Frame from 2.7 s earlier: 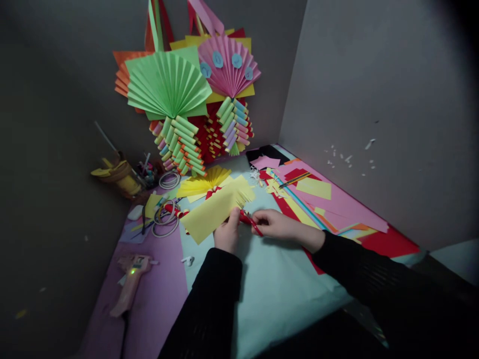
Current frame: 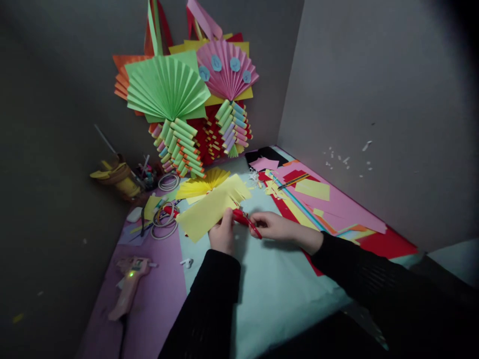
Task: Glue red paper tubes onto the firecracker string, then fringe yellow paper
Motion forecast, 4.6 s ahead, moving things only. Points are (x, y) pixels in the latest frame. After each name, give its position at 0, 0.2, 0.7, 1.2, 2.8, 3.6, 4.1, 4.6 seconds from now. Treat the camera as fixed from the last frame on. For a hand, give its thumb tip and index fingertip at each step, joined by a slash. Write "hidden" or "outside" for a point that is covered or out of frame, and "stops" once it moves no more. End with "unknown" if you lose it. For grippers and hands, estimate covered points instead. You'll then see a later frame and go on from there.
yellow paper sheet: hidden (208, 207) (213, 207) (214, 207) (219, 207) (223, 207) stops

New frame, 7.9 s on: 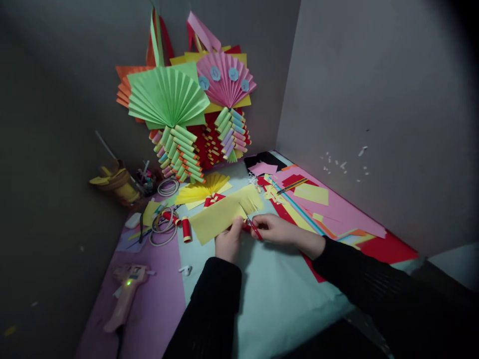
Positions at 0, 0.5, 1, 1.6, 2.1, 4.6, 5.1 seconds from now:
yellow paper sheet: (225, 212) (229, 211) (210, 212) (216, 212) (216, 212) (222, 212) (226, 213)
left hand: (240, 218)/(242, 223) (243, 219)/(243, 223) (226, 212)/(231, 218) (234, 214)/(236, 219) (233, 214)/(235, 221) (239, 217)/(241, 221) (242, 218)/(243, 224)

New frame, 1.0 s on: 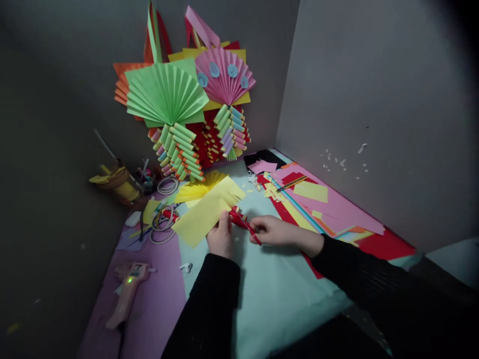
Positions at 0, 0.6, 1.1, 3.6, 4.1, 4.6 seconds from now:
yellow paper sheet: (209, 210) (215, 211) (215, 211) (221, 211) (225, 211) (228, 211)
left hand: (225, 210)/(230, 216) (233, 212)/(235, 217) (232, 213)/(234, 219) (238, 215)/(240, 220) (240, 216)/(242, 222) (244, 218)/(242, 222)

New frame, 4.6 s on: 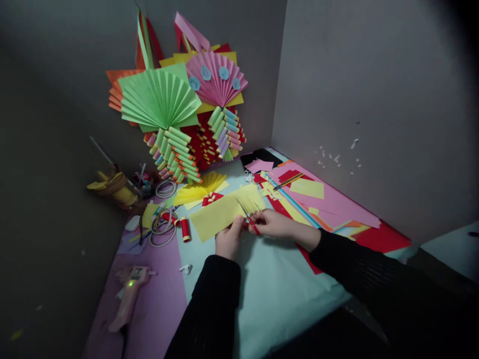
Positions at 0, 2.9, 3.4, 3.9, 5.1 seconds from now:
yellow paper sheet: (226, 211) (219, 212) (221, 212) (224, 211) (208, 211)

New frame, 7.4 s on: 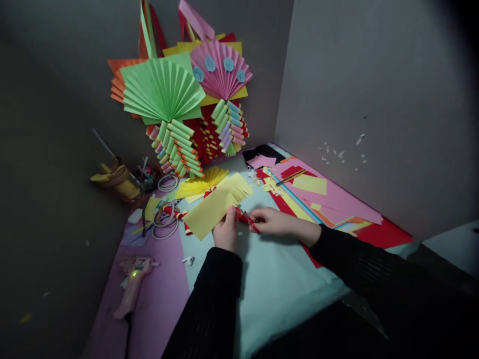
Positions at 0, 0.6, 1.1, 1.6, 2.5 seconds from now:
yellow paper sheet: (216, 205) (218, 205) (219, 205) (222, 203) (225, 201)

